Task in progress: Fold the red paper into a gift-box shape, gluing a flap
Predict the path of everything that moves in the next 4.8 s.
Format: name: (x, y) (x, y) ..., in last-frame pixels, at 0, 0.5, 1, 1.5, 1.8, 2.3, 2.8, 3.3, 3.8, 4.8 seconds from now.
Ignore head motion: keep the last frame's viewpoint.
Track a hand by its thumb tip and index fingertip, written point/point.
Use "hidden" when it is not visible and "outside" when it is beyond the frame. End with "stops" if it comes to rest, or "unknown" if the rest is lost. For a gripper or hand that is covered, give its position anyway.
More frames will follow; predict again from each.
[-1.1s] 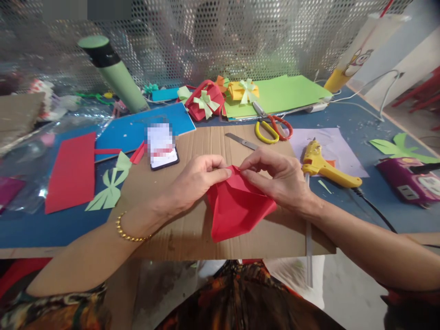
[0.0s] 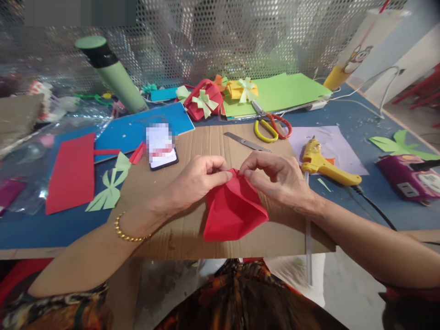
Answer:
partly folded red paper box: (234, 208) (234, 205) (234, 203) (232, 207) (232, 208) (232, 207) (231, 212) (232, 212) (229, 214) (227, 224)
left hand: (236, 178)/(228, 183) (233, 175)/(226, 183) (233, 172)/(228, 183) (231, 176)/(228, 185) (231, 177)/(227, 186) (231, 177)/(228, 186) (234, 179)/(227, 191) (232, 179)/(227, 191) (232, 182)/(222, 192) (235, 192)/(222, 198)
right hand: (247, 172)/(244, 181) (236, 169)/(237, 171) (238, 163)/(245, 177) (234, 176)/(243, 181) (233, 179)/(243, 182) (237, 174)/(246, 183) (233, 177)/(249, 187) (230, 175)/(243, 184) (235, 183)/(244, 191) (232, 197)/(248, 197)

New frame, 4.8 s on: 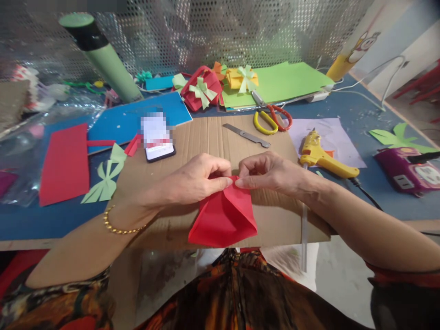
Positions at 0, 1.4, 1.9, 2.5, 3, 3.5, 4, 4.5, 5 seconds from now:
partly folded red paper box: (224, 215) (224, 200) (231, 194) (230, 196) (228, 197) (228, 198) (228, 201) (226, 205) (224, 210)
left hand: (233, 184)/(219, 190) (227, 171)/(216, 180) (225, 160)/(221, 174) (227, 163)/(221, 174) (228, 165)/(219, 174) (229, 167)/(224, 177) (229, 170)/(225, 180) (233, 174)/(219, 184) (231, 178)/(217, 185)
right hand: (229, 188)/(246, 189) (240, 176)/(243, 176) (240, 164)/(244, 166) (246, 166)/(245, 170) (248, 167)/(240, 172) (236, 162)/(248, 178) (233, 172)/(246, 182) (232, 165)/(250, 181) (229, 177)/(244, 185)

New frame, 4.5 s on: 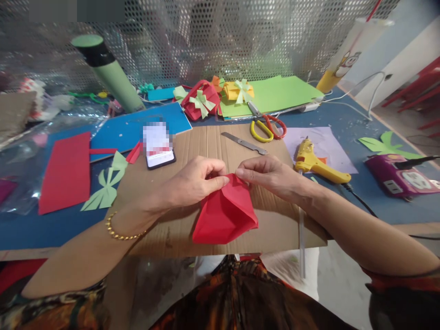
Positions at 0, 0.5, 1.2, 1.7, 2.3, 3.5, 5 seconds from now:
partly folded red paper box: (225, 211) (224, 216) (225, 216) (226, 213) (237, 189) (239, 189) (235, 196)
left hand: (232, 180)/(219, 190) (230, 184)/(216, 191) (230, 184)/(218, 193) (233, 184)/(217, 189) (234, 163)/(228, 168) (232, 174)/(232, 161) (224, 177)/(237, 173)
right hand: (230, 173)/(248, 187) (228, 183)/(243, 191) (228, 181)/(241, 191) (231, 178)/(239, 188) (243, 157)/(249, 169) (245, 159)/(248, 171) (240, 171)/(246, 178)

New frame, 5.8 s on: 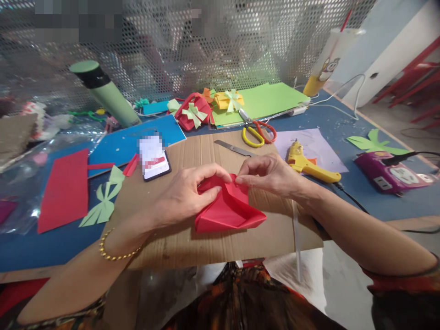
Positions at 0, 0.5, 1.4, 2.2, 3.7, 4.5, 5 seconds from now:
partly folded red paper box: (228, 206) (227, 211) (227, 210) (227, 206) (228, 202) (229, 210) (232, 215)
left hand: (218, 187)/(230, 184) (219, 190)/(231, 190) (219, 189)/(231, 189) (220, 187)/(231, 187) (215, 175)/(218, 166) (221, 184)/(234, 182) (224, 186)/(229, 185)

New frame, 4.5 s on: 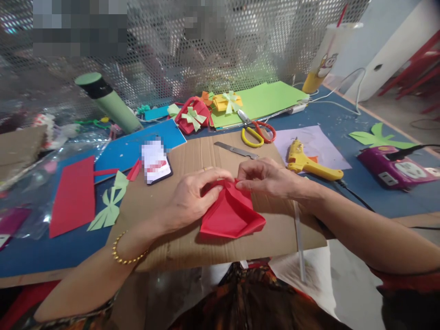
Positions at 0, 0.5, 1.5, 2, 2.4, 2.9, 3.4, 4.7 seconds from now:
partly folded red paper box: (230, 211) (233, 216) (223, 217) (224, 215) (225, 212) (225, 215) (226, 221) (226, 227)
left hand: (221, 185)/(234, 182) (224, 187)/(229, 186) (222, 178)/(222, 188) (220, 177)/(221, 185) (216, 172)/(216, 181) (217, 174)/(217, 182) (222, 179)/(223, 189) (226, 185)/(223, 199)
right hand: (235, 185)/(245, 189) (234, 188)/(244, 193) (231, 179)/(241, 189) (237, 190)/(236, 190) (231, 180)/(234, 183) (227, 177)/(235, 184) (225, 176)/(235, 188) (224, 193)/(238, 201)

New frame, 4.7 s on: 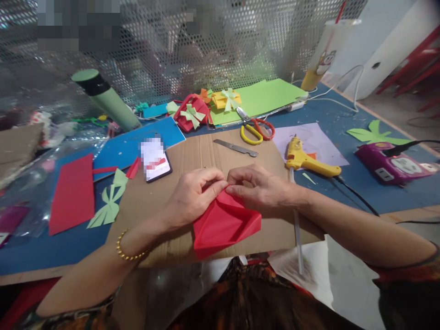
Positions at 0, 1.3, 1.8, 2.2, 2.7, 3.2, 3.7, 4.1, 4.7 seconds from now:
partly folded red paper box: (225, 223) (221, 185) (219, 188) (222, 200) (227, 195) (226, 196) (232, 206) (224, 191) (230, 200)
left hand: (225, 182)/(223, 195) (217, 163)/(213, 175) (217, 168)/(212, 177) (220, 174)/(213, 186) (227, 179)/(224, 188) (220, 174)/(213, 194) (228, 182)/(217, 202) (217, 168)/(208, 189) (225, 178)/(216, 196)
right hand: (224, 189)/(237, 197) (236, 164)/(241, 173) (230, 171)/(239, 179) (231, 167)/(234, 178) (230, 167)/(233, 171) (234, 170)/(227, 166) (232, 162)/(234, 166) (235, 159)/(245, 169) (233, 164)/(235, 170)

